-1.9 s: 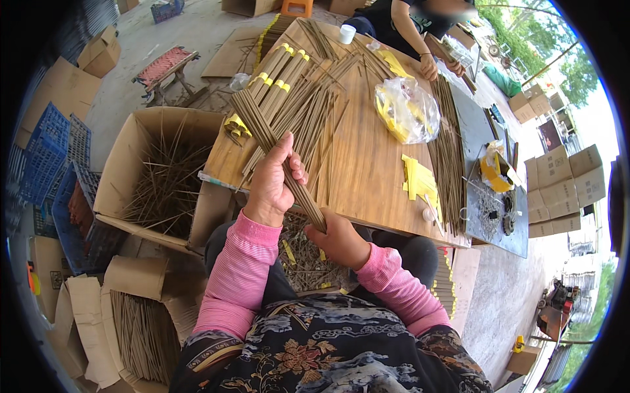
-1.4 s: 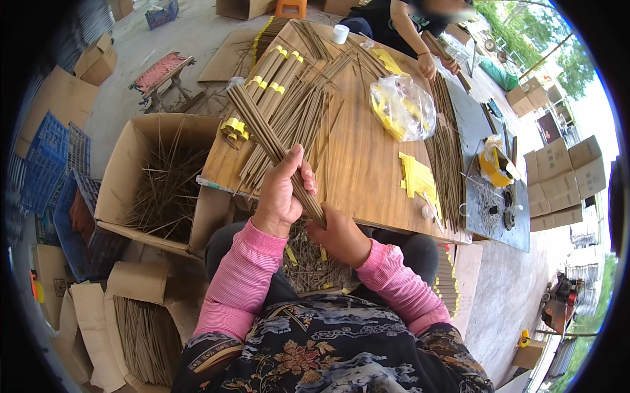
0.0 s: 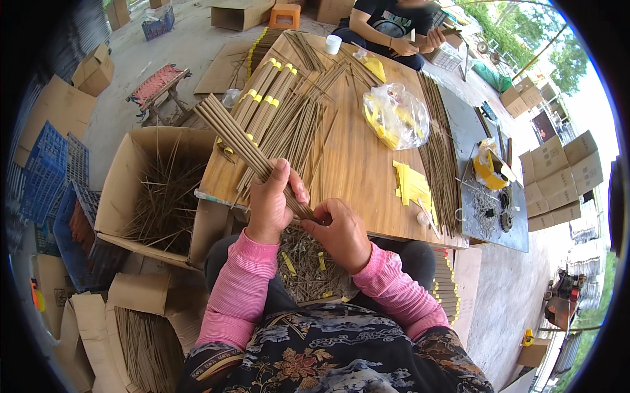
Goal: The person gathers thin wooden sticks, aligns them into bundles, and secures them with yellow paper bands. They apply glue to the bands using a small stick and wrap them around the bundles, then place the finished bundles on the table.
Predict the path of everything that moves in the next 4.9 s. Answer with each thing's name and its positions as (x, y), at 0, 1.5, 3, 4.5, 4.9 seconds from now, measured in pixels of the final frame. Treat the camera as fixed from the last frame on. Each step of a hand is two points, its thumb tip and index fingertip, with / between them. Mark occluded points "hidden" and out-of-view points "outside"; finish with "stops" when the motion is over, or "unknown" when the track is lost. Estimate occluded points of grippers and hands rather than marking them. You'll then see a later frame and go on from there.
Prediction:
bundle of thin wooden sticks: (264, 165) (245, 175) (339, 140) (317, 192) (292, 189)
left hand: (279, 161)/(287, 174) (225, 142)/(233, 164) (361, 135)/(353, 152) (296, 130)/(298, 147) (283, 153)/(288, 176)
right hand: (308, 226)/(322, 216) (346, 200)/(352, 198) (359, 192)/(363, 171) (322, 235)/(338, 242) (307, 248)/(320, 253)

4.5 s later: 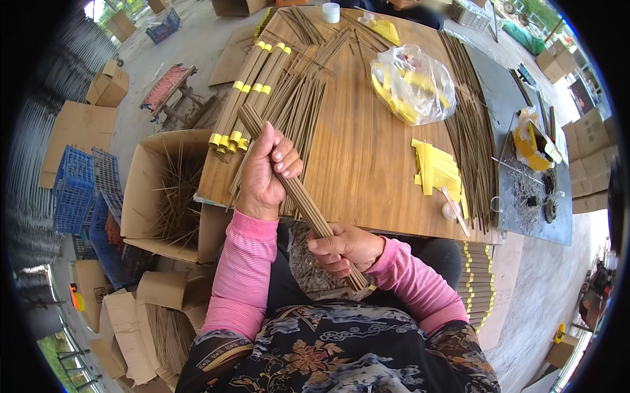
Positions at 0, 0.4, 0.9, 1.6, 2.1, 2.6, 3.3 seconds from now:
bundle of thin wooden sticks: (299, 195) (268, 194) (218, 190) (225, 186) stops
single thin wooden stick: hidden hidden hidden (319, 161) (211, 157) hidden hidden
left hand: (268, 124)/(273, 144) (253, 155)/(262, 180) (187, 157)/(201, 175) (199, 151)/(214, 169) (202, 152)/(229, 157) (205, 152)/(229, 161) (209, 149)/(217, 166)
right hand: (310, 243)/(330, 249) (291, 258)/(308, 262) (311, 172)/(322, 177) (314, 157)/(318, 160) (265, 215)/(259, 196) (265, 219)/(253, 202) (278, 237)/(275, 201)

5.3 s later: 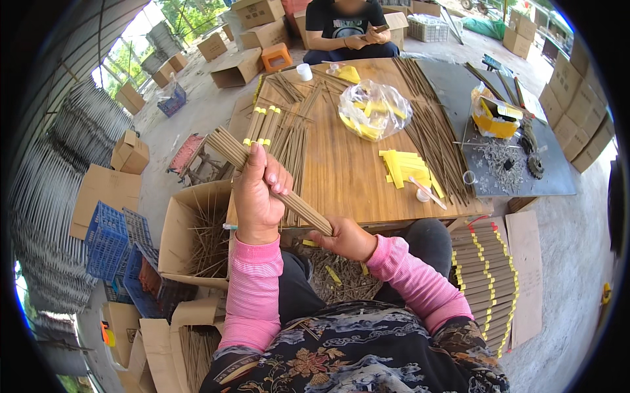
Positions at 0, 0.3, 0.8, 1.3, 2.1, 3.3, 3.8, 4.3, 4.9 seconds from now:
bundle of thin wooden sticks: (274, 186) (278, 173) (290, 163) (270, 177) (257, 182) (264, 188) (289, 167) (279, 168) (299, 161)
left hand: (250, 144)/(260, 171) (282, 136)/(285, 157) (292, 129)/(292, 144) (268, 146)/(268, 159) (254, 154)/(267, 181) (218, 143)/(234, 166) (272, 125)/(276, 140) (237, 108)/(248, 132) (302, 128)/(298, 141)
right hand: (312, 235)/(315, 229) (306, 203)/(312, 200) (311, 201)/(318, 200) (314, 226)/(320, 223) (316, 227)/(325, 224) (308, 219)/(312, 211) (305, 204)/(312, 200) (307, 210)/(311, 206) (307, 193)/(312, 190)

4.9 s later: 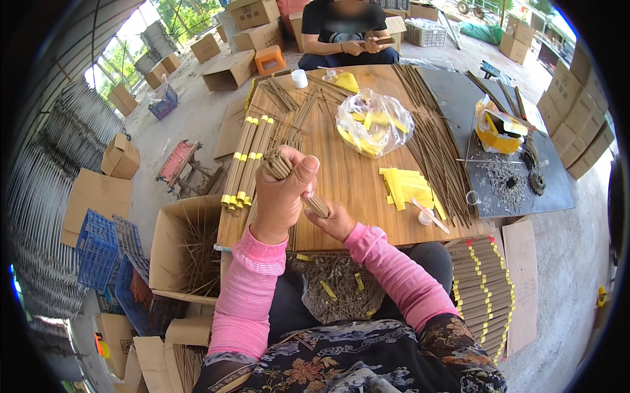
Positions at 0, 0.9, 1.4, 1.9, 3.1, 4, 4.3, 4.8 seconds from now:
bundle of thin wooden sticks: (298, 187) (298, 180) (288, 172) (274, 185) (267, 193) (369, 243) (370, 236) (373, 246)
left hand: (304, 159)/(298, 172) (319, 156)/(310, 170) (294, 143)/(289, 158) (320, 199)/(318, 204) (319, 220)/(319, 218) (359, 294)/(353, 290) (346, 276)/(340, 266) (355, 291)/(349, 283)
right hand: (306, 215)/(310, 212) (308, 210)/(312, 205) (310, 217)/(314, 215) (301, 243)/(299, 226) (303, 258)/(304, 239) (355, 235)/(359, 255) (354, 226)/(359, 243) (362, 244)/(368, 260)

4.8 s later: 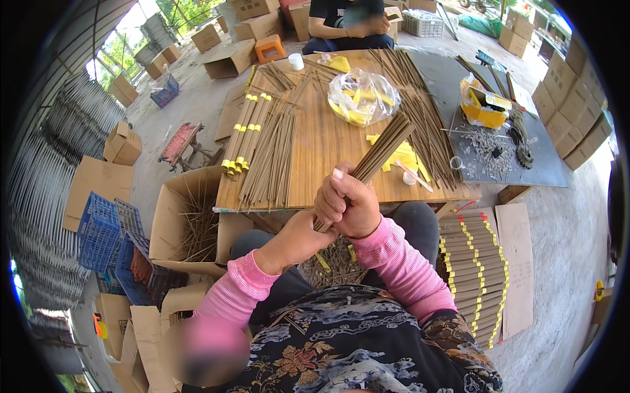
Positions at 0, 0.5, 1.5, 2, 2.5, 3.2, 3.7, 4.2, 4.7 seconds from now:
bundle of thin wooden sticks: (352, 184) (355, 187) (349, 197) (335, 217) (330, 213) (302, 205) (302, 200) (303, 200) (299, 212)
yellow paper band: hidden hidden hidden hidden hidden hidden hidden (388, 147) (338, 169)
left hand: (339, 233)/(334, 228) (336, 229)/(328, 223) (334, 236)/(325, 218) (313, 249)/(323, 258) (309, 247)/(320, 259) (289, 227)/(301, 239) (288, 223)/(300, 235) (288, 224)/(300, 236) (288, 230)/(300, 242)
right hand: (338, 171)/(346, 189) (349, 162)/(358, 181) (343, 172)/(351, 192) unknown

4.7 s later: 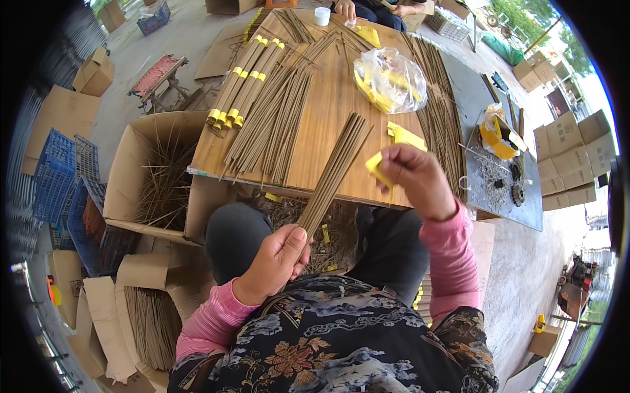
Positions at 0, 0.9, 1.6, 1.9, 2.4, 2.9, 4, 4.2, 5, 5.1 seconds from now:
bundle of thin wooden sticks: (316, 208) (329, 227) (333, 228) (333, 228) (334, 228) (336, 227) (377, 239) (383, 245) stops
yellow paper band: (378, 169) (311, 255) (317, 252) (317, 254) (319, 255) (320, 261) (324, 262) (327, 266) (323, 278) (331, 261)
left hand: (300, 230)/(311, 244) (304, 254)/(326, 257) (308, 250)/(323, 268) (309, 247)/(322, 268) (311, 250)/(324, 270) (307, 249)/(324, 265) (336, 277)/(316, 221) (339, 276)/(314, 221) (337, 281)/(351, 282) (338, 276)/(349, 254)
right hand: (381, 165)/(375, 165) (317, 260)/(328, 260) (320, 259)/(333, 260) (323, 259)/(332, 260) (323, 261)/(334, 261) (326, 265)/(333, 254) (348, 286)/(336, 268) (349, 291)/(338, 272) (347, 301)/(341, 264) (351, 295)/(344, 252)

